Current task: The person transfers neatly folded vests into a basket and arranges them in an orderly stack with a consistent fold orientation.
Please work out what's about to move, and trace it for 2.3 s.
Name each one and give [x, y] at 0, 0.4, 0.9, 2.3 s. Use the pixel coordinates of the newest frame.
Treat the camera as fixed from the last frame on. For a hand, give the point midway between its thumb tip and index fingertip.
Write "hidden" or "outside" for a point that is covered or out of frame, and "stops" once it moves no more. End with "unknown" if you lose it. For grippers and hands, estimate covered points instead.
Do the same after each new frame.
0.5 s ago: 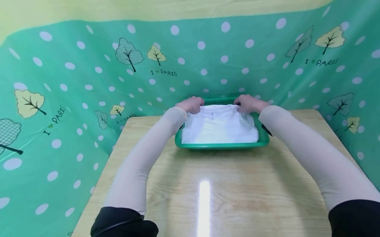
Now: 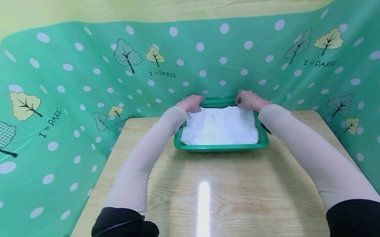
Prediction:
left hand: [201, 105] [191, 123] unknown
right hand: [236, 105] [239, 108] [234, 124] [239, 117]

